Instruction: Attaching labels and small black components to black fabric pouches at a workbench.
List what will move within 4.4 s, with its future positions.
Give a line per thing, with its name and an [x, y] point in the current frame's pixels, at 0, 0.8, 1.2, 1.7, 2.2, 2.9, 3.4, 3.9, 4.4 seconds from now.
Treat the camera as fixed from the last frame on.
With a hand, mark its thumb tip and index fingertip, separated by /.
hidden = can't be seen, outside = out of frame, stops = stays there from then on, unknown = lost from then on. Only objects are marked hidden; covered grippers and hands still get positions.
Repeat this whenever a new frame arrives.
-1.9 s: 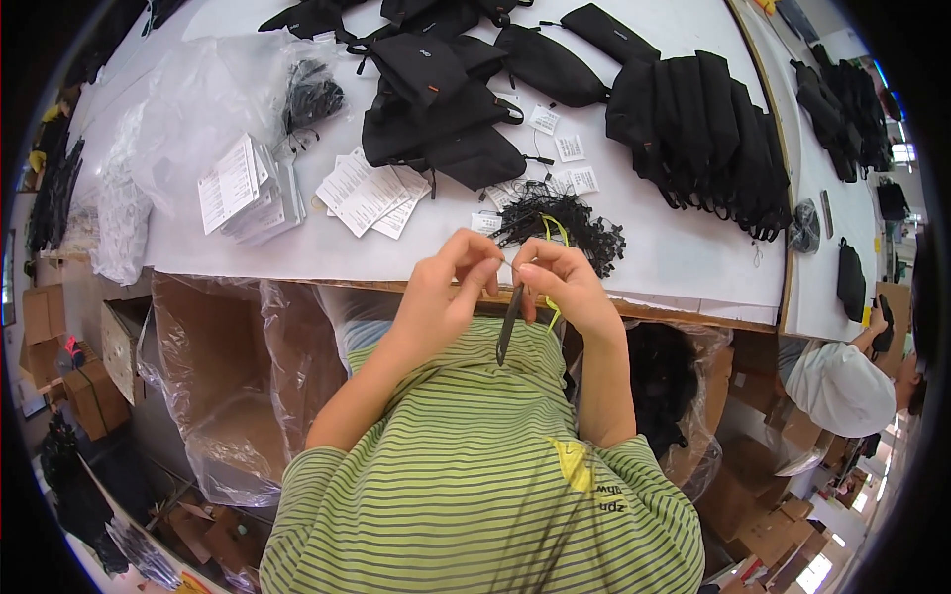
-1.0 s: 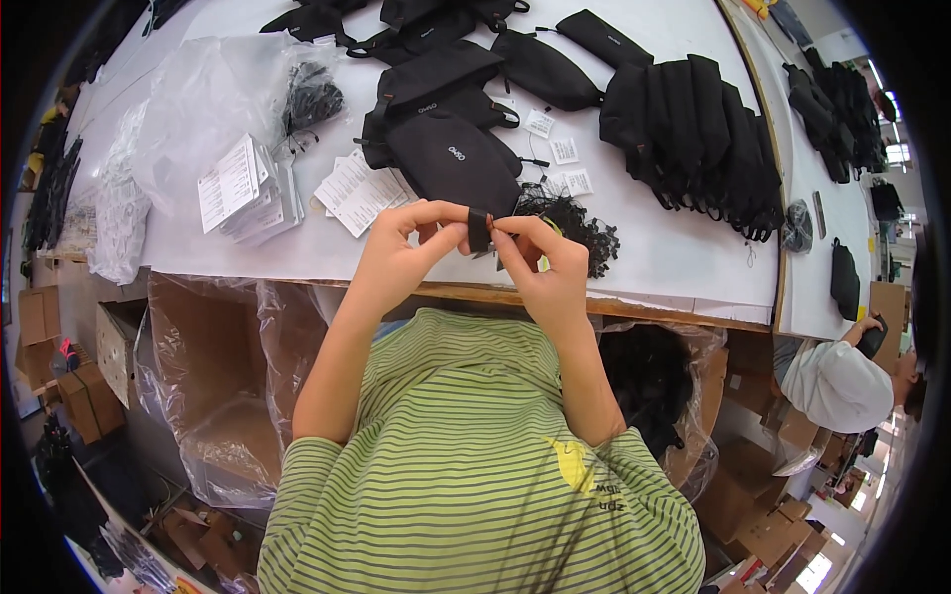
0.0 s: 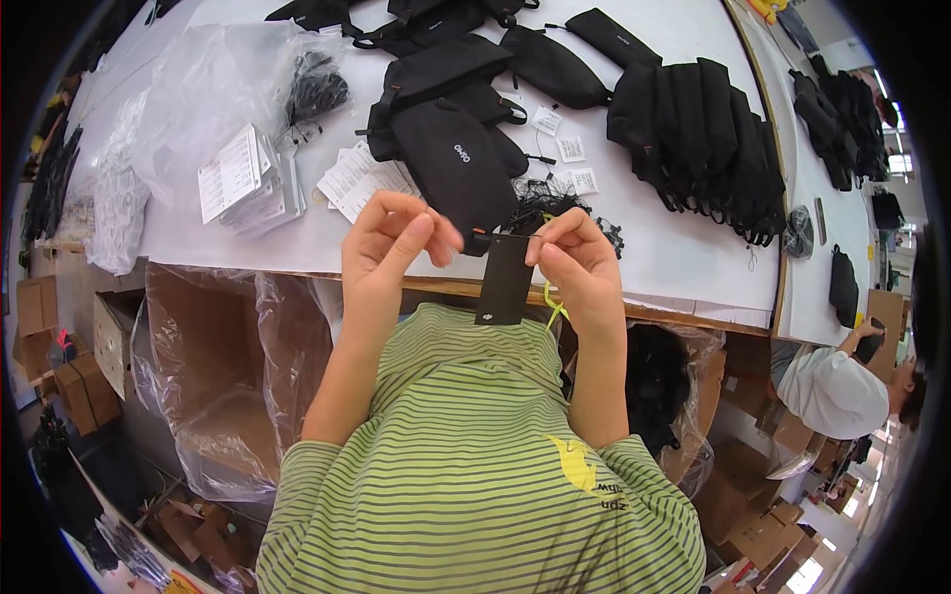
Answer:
black fabric pouch: [453, 166] [453, 166] [453, 166] [468, 192] [454, 243] [455, 247] [447, 248] [432, 245] [434, 251]
black and white hang tag set: [504, 281] [506, 288] [513, 283] [508, 294] [530, 313] [527, 312] [506, 317] [529, 327] [522, 338]
left hand: [431, 220]/[433, 219] [488, 264]/[485, 263] [499, 300]/[495, 290] [465, 242]/[471, 211] [445, 264]/[466, 242] [437, 271]/[459, 248] [433, 273]/[453, 255] [421, 291]/[434, 265] [423, 274]/[426, 261]
right hand: [543, 245]/[546, 238] [510, 252]/[510, 251] [498, 245]/[505, 234] [509, 204]/[505, 188] [505, 241]/[492, 220] [502, 239]/[491, 222] [495, 248]/[483, 232] [472, 231]/[464, 219] [513, 369]/[514, 322]

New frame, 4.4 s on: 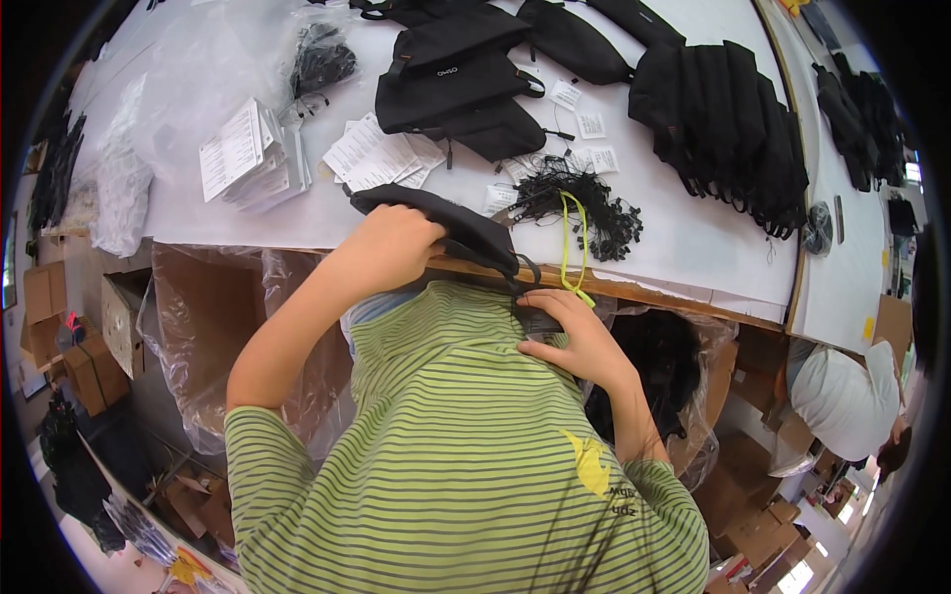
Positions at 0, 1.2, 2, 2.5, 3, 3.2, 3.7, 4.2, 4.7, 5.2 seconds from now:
black fabric pouch: [446, 227] [490, 317] [508, 309] [506, 297] [490, 221] [439, 216] [400, 213] [408, 211] [478, 238] [469, 250]
black and white hang tag set: [535, 321] [603, 211] hidden hidden hidden hidden hidden hidden hidden hidden
black thread snips: [507, 218] [507, 218] [507, 218] [507, 218] [507, 218] [507, 218] [507, 218] [645, 191] [708, 251] [708, 251]
neon yellow cord: [572, 252] [572, 252] [572, 252] [572, 252] [572, 252] [572, 252] [572, 252] [607, 279] [655, 287] [655, 287]
small white sachet: [501, 198] [501, 198] [501, 198] [481, 180] hidden hidden hidden hidden hidden hidden
left hand: [433, 250]/[437, 237] [466, 354]/[457, 328] [500, 288]/[498, 277] [483, 191]/[472, 177] [449, 235]/[407, 173] [440, 248]/[439, 213] [393, 217]/[405, 205] [410, 222]/[404, 198] [478, 253]/[479, 228] [472, 253]/[477, 235]
right hand: [524, 353]/[528, 303] [624, 205]/[603, 215] [530, 339]/[548, 315] [538, 336]/[545, 319] [534, 287]/[538, 263] [490, 288]/[498, 265] [540, 213]/[542, 186] [643, 212]/[660, 203] [620, 211]/[612, 200] [518, 203]/[530, 195]

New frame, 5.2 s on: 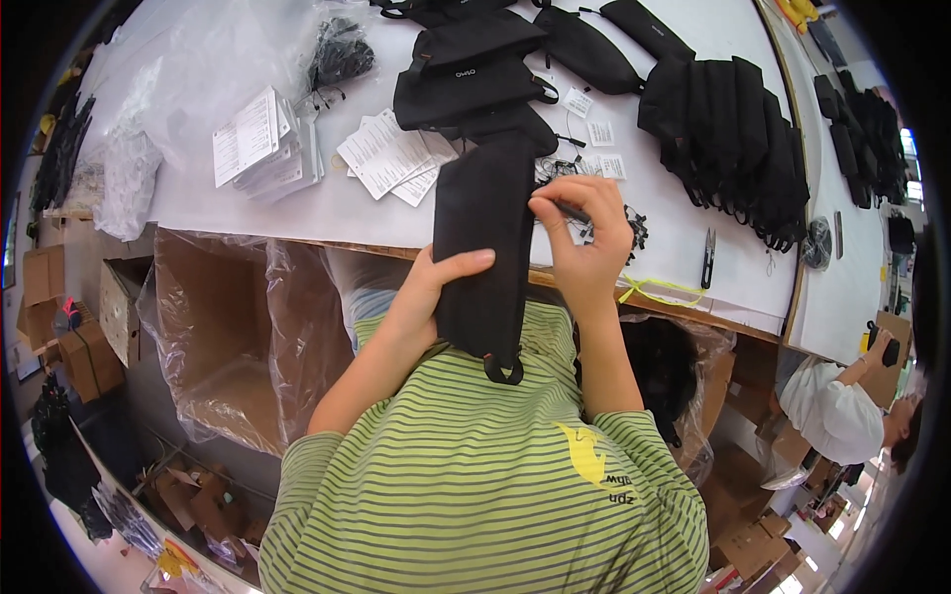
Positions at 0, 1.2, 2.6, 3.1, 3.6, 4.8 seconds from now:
black fabric pouch: [484, 245] [467, 239] [424, 195] [446, 187] [844, 148] [796, 137]
left hand: [485, 250]/[489, 233] [449, 206]/[431, 153] [428, 206]/[416, 177] [438, 203]/[436, 180] [426, 197]/[406, 158] [463, 247]/[456, 240]
right hand: [533, 203]/[545, 196] [505, 275]/[493, 220] [530, 239]/[528, 207] [495, 275]/[513, 207] [815, 171]/[816, 164] [599, 174]/[608, 175]

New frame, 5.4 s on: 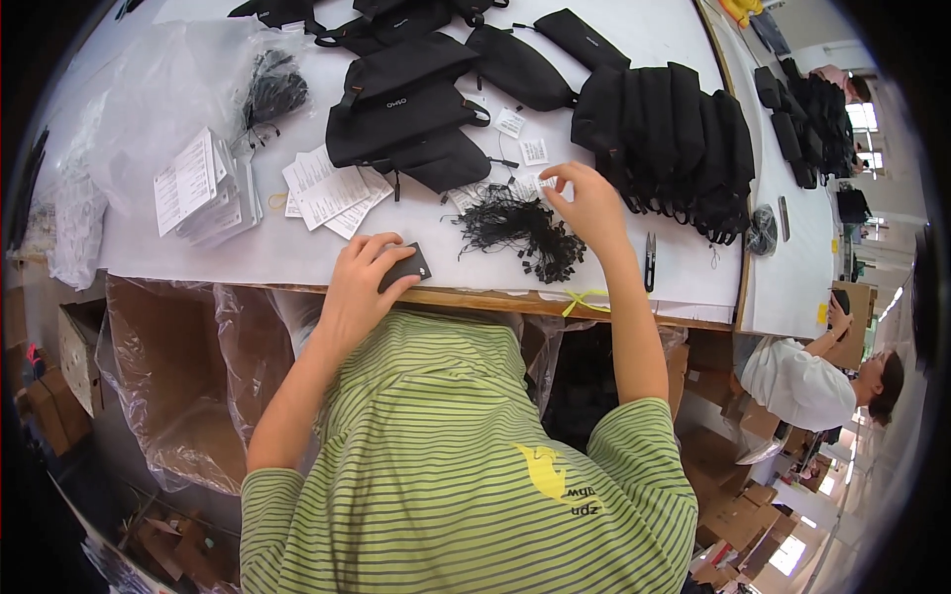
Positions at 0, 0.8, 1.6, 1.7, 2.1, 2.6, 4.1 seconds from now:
black and white hang tag set: [401, 267] [393, 247] [431, 261] [424, 250] [435, 259] [445, 277] [457, 274]
black string tag fastener: hidden [627, 219] [534, 229] [517, 247] [493, 257] [478, 254] [466, 276]
left hand: [408, 277]/[406, 254] [397, 249]/[392, 235] [432, 264]/[423, 233] [431, 256]/[424, 236] [433, 271]/[423, 256] [427, 293]/[450, 265] [363, 116]/[342, 108]
right hand: [546, 189]/[552, 184] [616, 213]/[620, 210] [528, 229]/[532, 229] [500, 251]/[506, 246] [479, 254]/[487, 248] [475, 260]/[482, 252] [469, 277]/[467, 276]

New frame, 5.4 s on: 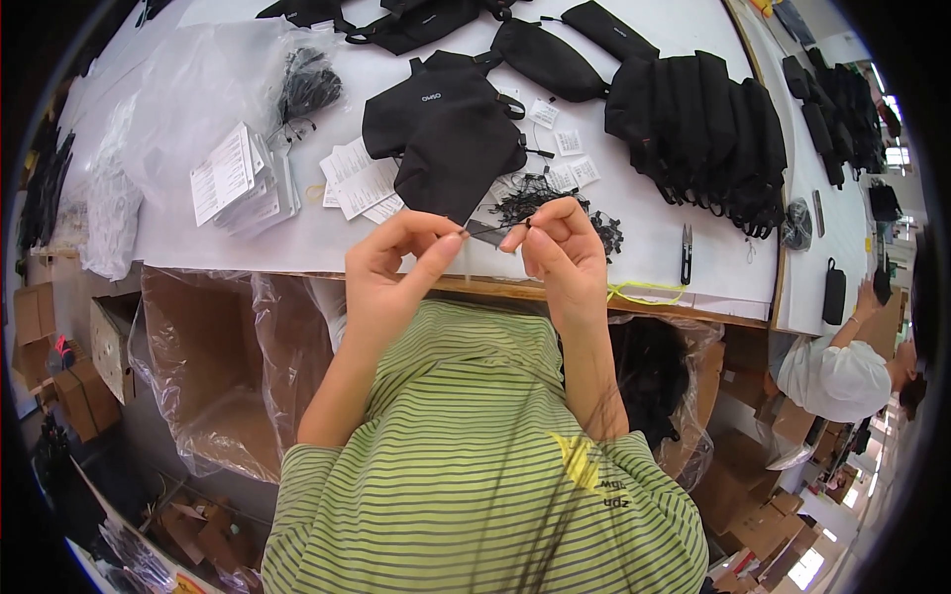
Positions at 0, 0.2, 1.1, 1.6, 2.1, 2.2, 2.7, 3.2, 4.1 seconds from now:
black fabric pouch: [458, 160] [462, 168] [462, 168] [484, 199] [508, 188] [497, 185] [484, 188] [498, 200] [445, 272]
black and white hang tag set: [487, 235] [491, 236] [492, 243] [521, 243] [576, 270] [568, 268] [522, 257] [513, 250] [606, 258]
black string tag fastener: [498, 227] [506, 242] [494, 265] hidden hidden hidden hidden hidden hidden
left hand: [450, 240]/[449, 234] [476, 258]/[474, 253] [480, 272]/[472, 267] [472, 186]/[501, 174] [467, 171]/[489, 161] [452, 178]/[467, 171] [444, 198]/[457, 181] [453, 214]/[447, 193] [420, 280]/[411, 263]
right hand: [530, 234]/[536, 225] [523, 241]/[527, 232] [500, 256]/[508, 259] [523, 268]/[533, 270] [597, 283]/[597, 280] [607, 278]/[607, 278] [560, 279]/[573, 236] [528, 245]/[543, 217] [617, 275]/[594, 242]

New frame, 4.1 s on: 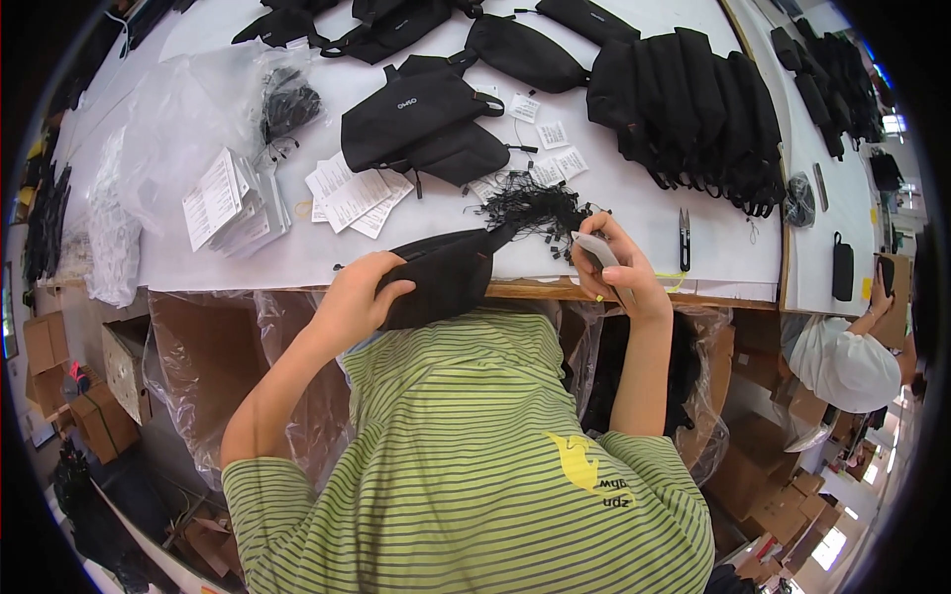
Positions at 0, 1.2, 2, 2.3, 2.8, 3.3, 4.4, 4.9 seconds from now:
black fabric pouch: [434, 278] [468, 294] [467, 299] [472, 302] [470, 304] [472, 294] [504, 284] [513, 262]
black and white hang tag set: [596, 252] [599, 204] [584, 187] [560, 191] [537, 199] [524, 227] hidden hidden
left hand: [411, 286]/[401, 270] [442, 310]/[432, 292] [438, 319]/[429, 298] [444, 322]/[433, 299] [440, 325]/[432, 302] [450, 320]/[444, 302] [528, 119]/[525, 98] [536, 111]/[527, 95]
right hand: [607, 270]/[583, 236] [609, 194]/[585, 204] [607, 180]/[584, 194] [585, 180]/[556, 197] [569, 187]/[536, 208] [547, 214]/[543, 223] [546, 321]/[554, 306] [566, 309]/[575, 298]

